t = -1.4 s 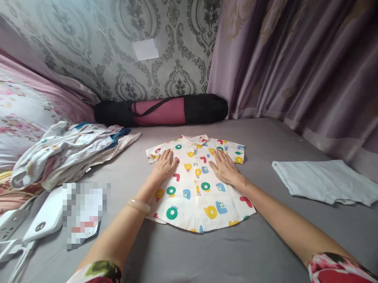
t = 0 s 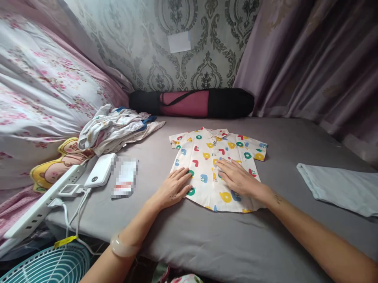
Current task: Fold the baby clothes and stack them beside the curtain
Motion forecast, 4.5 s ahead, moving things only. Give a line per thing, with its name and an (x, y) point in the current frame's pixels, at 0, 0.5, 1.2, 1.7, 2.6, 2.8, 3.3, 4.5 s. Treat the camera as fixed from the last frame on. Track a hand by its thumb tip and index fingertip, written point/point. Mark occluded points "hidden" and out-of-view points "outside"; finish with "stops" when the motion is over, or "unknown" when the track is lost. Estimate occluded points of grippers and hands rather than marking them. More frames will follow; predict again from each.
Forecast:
left hand: (192, 187)/(194, 175) (190, 187)/(197, 179) (190, 186)/(197, 178) (189, 190)/(192, 170) (187, 188)/(191, 171) (187, 188)/(191, 171) (188, 187)/(189, 173) (267, 155)/(264, 154)
right hand: (220, 173)/(214, 165) (191, 136)/(189, 139) (186, 132)/(184, 129) (183, 140)/(188, 133) (222, 137)/(225, 133) (221, 137)/(225, 133) (225, 164)/(225, 153) (260, 187)/(263, 192)

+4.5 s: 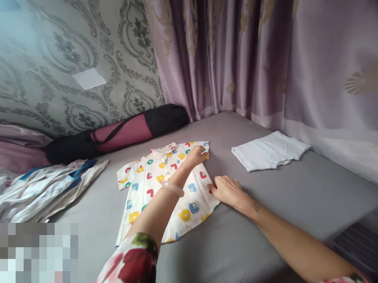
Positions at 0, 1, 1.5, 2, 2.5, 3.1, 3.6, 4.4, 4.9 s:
white baby shirt with colorful letters: (168, 187) (169, 191) (162, 191) (161, 192) (163, 192) (164, 192) (167, 193) (165, 193) (162, 189)
left hand: (207, 153)/(206, 152) (186, 142)/(186, 143) (169, 159)/(167, 158) (169, 163)/(165, 154) (170, 170)/(168, 162) (174, 171)/(170, 163) (174, 172)/(170, 163) (160, 172)/(163, 165) (158, 174)/(161, 170)
right hand: (210, 184)/(216, 187) (208, 191)/(202, 181) (201, 203)/(189, 196) (197, 189)/(191, 184) (173, 170)/(174, 160) (172, 159)/(176, 151) (169, 150)/(174, 143) (161, 156)/(165, 149) (164, 158)/(166, 151)

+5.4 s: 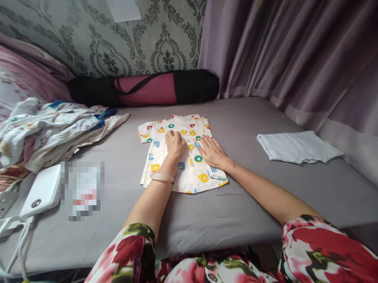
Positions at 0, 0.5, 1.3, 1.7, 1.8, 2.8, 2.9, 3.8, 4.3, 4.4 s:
white baby shirt with colorful letters: (183, 153) (181, 155) (184, 154) (184, 156) (184, 156) (184, 152) (184, 152) (189, 157) (193, 157) (194, 156)
left hand: (180, 139)/(181, 136) (182, 146)/(181, 146) (157, 162)/(153, 153) (150, 163)/(149, 163) (149, 163)/(148, 163) (149, 163)/(149, 164) (150, 163)/(149, 164) (163, 161)/(163, 164) (168, 166)/(169, 169) (170, 168)/(171, 170)
right hand: (198, 148)/(201, 138) (203, 167)/(202, 154) (166, 161)/(166, 147) (165, 140)/(166, 140) (167, 133)/(168, 133) (139, 141)/(140, 136) (141, 140)/(140, 137) (180, 124)/(182, 113) (192, 125)/(191, 117) (190, 124)/(188, 119)

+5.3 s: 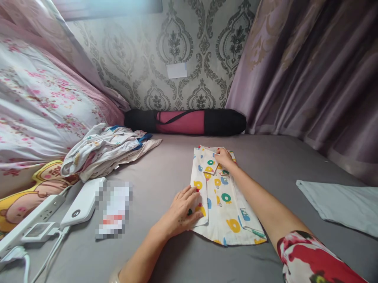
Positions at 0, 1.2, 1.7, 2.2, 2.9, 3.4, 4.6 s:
left hand: (202, 214)/(202, 195) (206, 222)/(213, 217) (202, 210)/(206, 207) (200, 207)/(204, 206) (198, 203)/(201, 204) (193, 199)/(196, 199) (192, 220)/(207, 221)

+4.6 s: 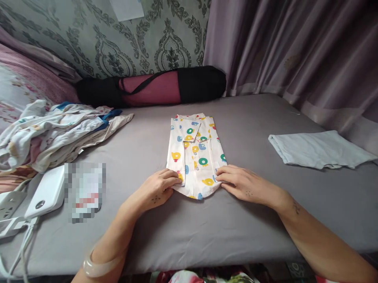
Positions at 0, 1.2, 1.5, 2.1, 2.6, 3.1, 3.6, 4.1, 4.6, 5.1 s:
white baby shirt with colorful letters: (196, 157) (194, 145) stops
left hand: (169, 186)/(184, 184) (164, 163)/(162, 153) (177, 174)/(181, 158) (176, 173)/(181, 162) (176, 174)/(180, 162) (170, 168)/(173, 158) (154, 166)/(164, 154) (156, 162)/(162, 153) (161, 162)/(165, 154) (190, 160)/(190, 149)
right hand: (224, 185)/(216, 186) (229, 157)/(226, 148) (212, 173)/(204, 155) (212, 171)/(205, 158) (199, 167)/(188, 156) (188, 166)/(176, 159) (185, 168)/(175, 160) (167, 172)/(159, 163) (188, 159)/(180, 149) (201, 153)/(199, 141)

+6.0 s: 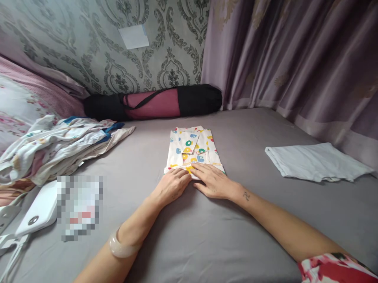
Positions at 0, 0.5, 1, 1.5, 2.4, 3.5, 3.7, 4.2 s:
white baby shirt with colorful letters: (193, 152) (192, 150) (194, 156) (195, 175) (195, 164) stops
left hand: (191, 180)/(192, 181) (172, 177)/(183, 170) (165, 178)/(178, 172) (163, 193)/(164, 196) (171, 152)/(171, 158) (170, 155)/(166, 154) (171, 159)/(168, 155) (173, 160)/(171, 160)
right hand: (195, 184)/(189, 171) (221, 168)/(209, 168) unknown

